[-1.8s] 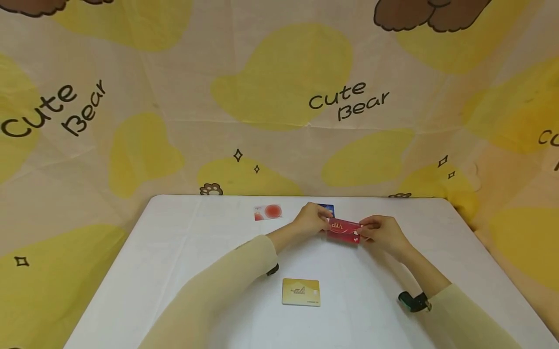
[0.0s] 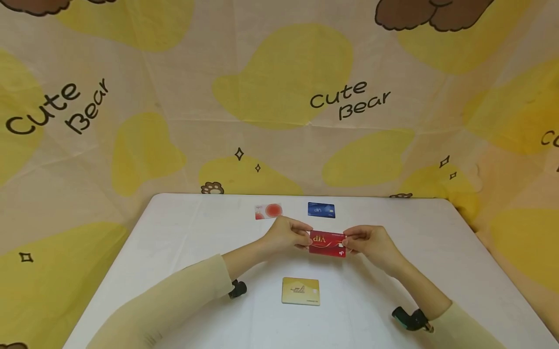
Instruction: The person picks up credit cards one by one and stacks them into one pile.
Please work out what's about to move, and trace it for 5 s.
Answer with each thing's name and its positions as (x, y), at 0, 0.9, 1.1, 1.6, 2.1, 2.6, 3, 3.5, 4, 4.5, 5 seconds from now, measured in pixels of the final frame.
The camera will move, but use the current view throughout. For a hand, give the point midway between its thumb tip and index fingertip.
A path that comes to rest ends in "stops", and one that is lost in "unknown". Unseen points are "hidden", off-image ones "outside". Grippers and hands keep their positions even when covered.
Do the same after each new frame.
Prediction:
red VIP card: (328, 243) (310, 263) (308, 267) (303, 278) (300, 285) (301, 288) stops
left hand: (310, 237) (293, 256) (291, 261) (286, 271) (284, 279) (285, 283) (284, 286) (284, 287) (283, 286) (283, 286) (276, 274)
right hand: (340, 239) (322, 258) (320, 263) (314, 272) (311, 281) (312, 285) (311, 287) (311, 287) (311, 287) (311, 287) (312, 280)

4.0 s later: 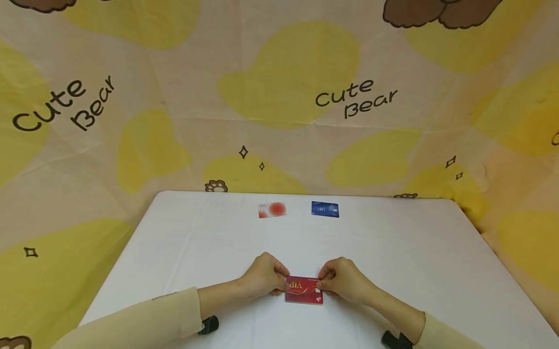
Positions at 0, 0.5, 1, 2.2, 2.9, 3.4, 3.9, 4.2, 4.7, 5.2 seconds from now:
left hand: (287, 285) (287, 285) (279, 273) (249, 219) (244, 208) (242, 205) (246, 203) (249, 204) (254, 209) (256, 211)
right hand: (315, 287) (315, 287) (316, 279) (305, 224) (296, 211) (288, 208) (287, 203) (284, 204) (280, 209) (279, 209)

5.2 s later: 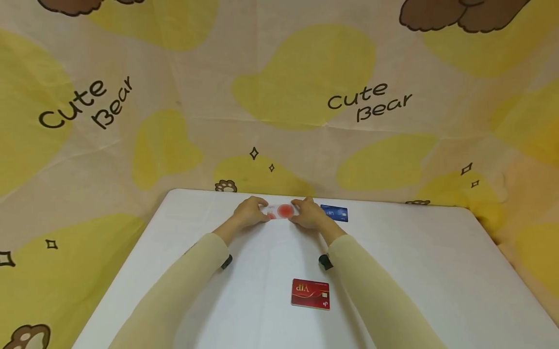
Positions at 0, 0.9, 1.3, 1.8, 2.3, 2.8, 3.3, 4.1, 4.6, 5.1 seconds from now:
white card with pink circles: (281, 211) (281, 212) (281, 213) (284, 213) (287, 216) (293, 223) (297, 229) (303, 247) (308, 259) (309, 268)
left hand: (265, 212) (266, 213) (265, 212) (267, 213) (271, 215) (276, 221) (279, 227) (286, 242) (291, 255) (292, 263)
right hand: (288, 211) (288, 212) (289, 212) (292, 212) (297, 214) (303, 220) (307, 228) (315, 245) (320, 257) (321, 266)

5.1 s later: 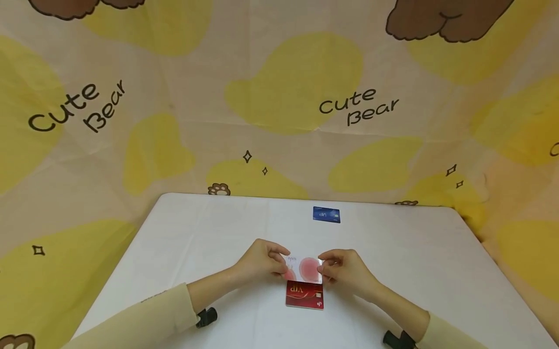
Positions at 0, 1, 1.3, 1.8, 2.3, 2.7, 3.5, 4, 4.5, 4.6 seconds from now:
white card with pink circles: (303, 269) (306, 289) (304, 292) stops
left hand: (286, 264) (289, 285) (288, 288) (287, 290) (287, 290) (287, 290) (285, 275) (292, 252) (297, 227) (299, 223)
right hand: (314, 266) (314, 287) (313, 290) (313, 291) (314, 292) (314, 292) (320, 279) (330, 257) (336, 237) (336, 232)

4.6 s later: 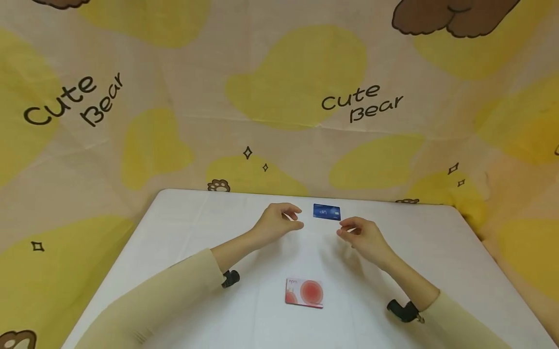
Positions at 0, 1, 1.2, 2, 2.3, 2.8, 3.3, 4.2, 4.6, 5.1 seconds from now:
left hand: (300, 220) (309, 199) (311, 198) (313, 204) (314, 207) (314, 209) (315, 209) (311, 207) (308, 207) (308, 212)
right hand: (337, 230) (342, 209) (341, 207) (337, 209) (336, 210) (335, 212) stops

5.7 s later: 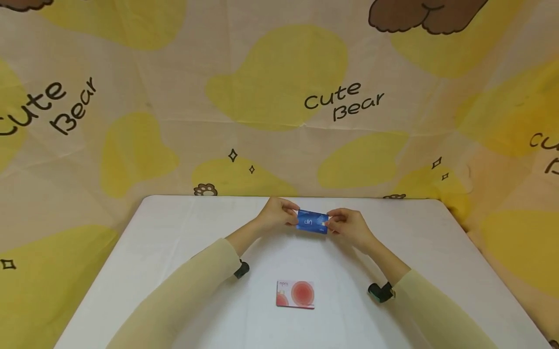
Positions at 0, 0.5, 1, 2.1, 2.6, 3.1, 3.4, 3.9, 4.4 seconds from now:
blue VIP card: (313, 221) (310, 228) (307, 240) (300, 269) (296, 280) (294, 290) stops
left hand: (296, 217) (292, 223) (289, 235) (280, 264) (278, 274) (276, 287) stops
right hand: (324, 219) (322, 227) (321, 238) (312, 265) (308, 277) (305, 286) stops

